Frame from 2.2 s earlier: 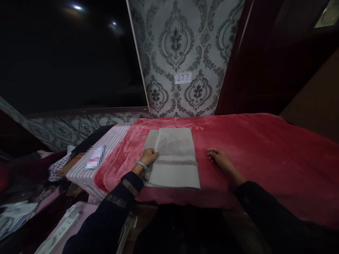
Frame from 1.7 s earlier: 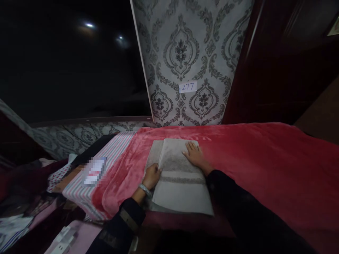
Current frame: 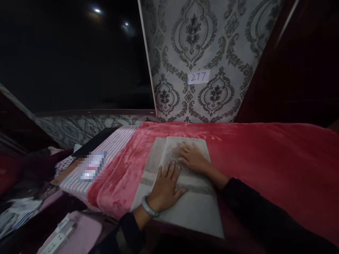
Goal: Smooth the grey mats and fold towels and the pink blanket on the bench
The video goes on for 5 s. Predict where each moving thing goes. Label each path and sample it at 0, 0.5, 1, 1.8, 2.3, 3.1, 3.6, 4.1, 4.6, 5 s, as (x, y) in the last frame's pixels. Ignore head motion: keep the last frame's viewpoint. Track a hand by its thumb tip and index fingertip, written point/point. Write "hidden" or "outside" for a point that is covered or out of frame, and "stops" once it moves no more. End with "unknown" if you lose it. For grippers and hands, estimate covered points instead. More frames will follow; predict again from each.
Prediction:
left hand: (186, 191)/(181, 169) (184, 203)/(181, 174) (175, 205)/(175, 182) (180, 205)/(177, 180) (184, 199)/(183, 181) (217, 232)/(215, 198) (196, 217)/(193, 193) (165, 208)/(164, 189) (185, 203)/(180, 182) (174, 202)/(169, 181)
right hand: (178, 159)/(174, 150) (174, 145)/(171, 139) (172, 148)/(168, 140) (165, 143)/(162, 138) (184, 163)/(177, 155) (190, 142)/(186, 137) (180, 173)/(172, 164) (180, 195)/(176, 178) (199, 201)/(195, 180) (200, 204)/(197, 181)

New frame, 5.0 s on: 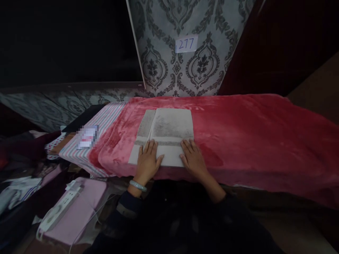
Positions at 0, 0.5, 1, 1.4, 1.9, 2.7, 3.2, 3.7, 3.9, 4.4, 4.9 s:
left hand: (162, 155)/(157, 143) (147, 167)/(147, 151) (141, 165)/(148, 150) (140, 166)/(144, 152) (141, 165)/(144, 154) (142, 161)/(144, 152) (148, 152)/(145, 142) (149, 148)/(149, 141) (146, 150)/(146, 144) (161, 147)/(164, 138) (171, 137)/(172, 127)
right hand: (181, 154)/(180, 141) (185, 169)/(184, 152) (193, 165)/(184, 153) (194, 165)/(191, 155) (192, 153)/(196, 157) (192, 148)/(190, 144) (164, 163)/(158, 155) (167, 156)/(161, 151) (163, 162)/(157, 159) (169, 154)/(166, 142) (168, 158)/(162, 148)

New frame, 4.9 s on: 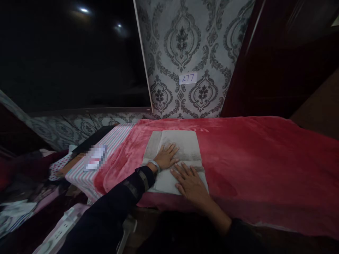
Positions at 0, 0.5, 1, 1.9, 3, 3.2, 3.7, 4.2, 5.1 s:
left hand: (179, 158)/(180, 149) (175, 145)/(173, 141) (176, 142)/(171, 135) (163, 177)/(165, 165) (163, 190)/(161, 176) (162, 190)/(161, 176) (173, 186)/(173, 172) (183, 188)/(184, 172) (196, 191)/(200, 174)
right hand: (177, 183)/(170, 171) (182, 174)/(174, 165) (180, 149)/(180, 141) (181, 149)/(181, 141) (152, 143)/(151, 139) (152, 142)/(151, 138) (167, 161)/(162, 155) (171, 141)/(168, 136) (183, 157)/(177, 149)

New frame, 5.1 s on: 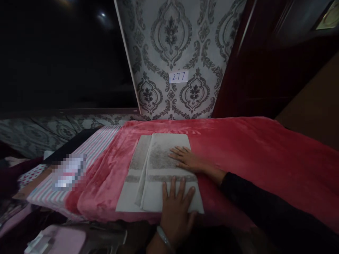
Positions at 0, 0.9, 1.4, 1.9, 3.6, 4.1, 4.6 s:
folded grey towel with pale stripes: (162, 169) (162, 169) (162, 169) (162, 169) (184, 162) (191, 173) (188, 171)
left hand: (188, 207)/(193, 187) (186, 208)/(195, 189) (172, 208)/(183, 189) (164, 202)/(176, 189) (152, 122)/(147, 123) (156, 153)/(153, 154) (153, 151)/(152, 150)
right hand: (174, 166)/(168, 156) (181, 142)/(183, 135) (205, 180)/(199, 168) (207, 178)/(198, 172) (229, 151)/(221, 150) (219, 159)/(217, 160) (219, 156)/(220, 153)

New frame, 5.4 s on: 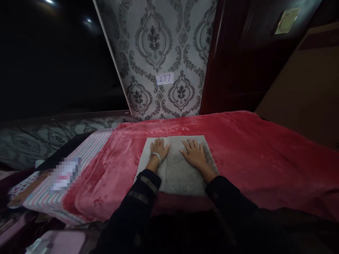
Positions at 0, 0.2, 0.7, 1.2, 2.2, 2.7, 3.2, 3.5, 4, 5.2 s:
left hand: (168, 145)/(163, 140) (160, 144)/(157, 140) (160, 144)/(159, 139) (160, 143)/(158, 139) (160, 144)/(158, 139) (162, 162)/(160, 152) unknown
right hand: (181, 151)/(183, 142) (182, 151)/(183, 142) (176, 144)/(176, 137) (198, 143)/(199, 137) (195, 147)/(198, 140) (173, 161)/(174, 150) (201, 169)/(204, 158) (197, 177)/(203, 160) (190, 192)/(183, 170) (195, 164)/(197, 153)

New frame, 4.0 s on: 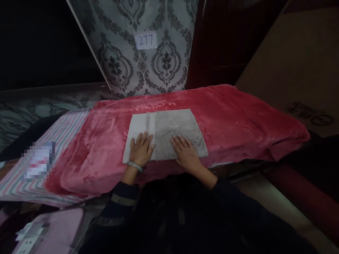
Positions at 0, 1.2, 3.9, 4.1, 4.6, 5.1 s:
right hand: (177, 158)/(170, 141) (181, 135)/(182, 125) (188, 127)/(186, 124) (188, 128)/(188, 123) (169, 148)/(172, 142) (166, 146)/(168, 144)

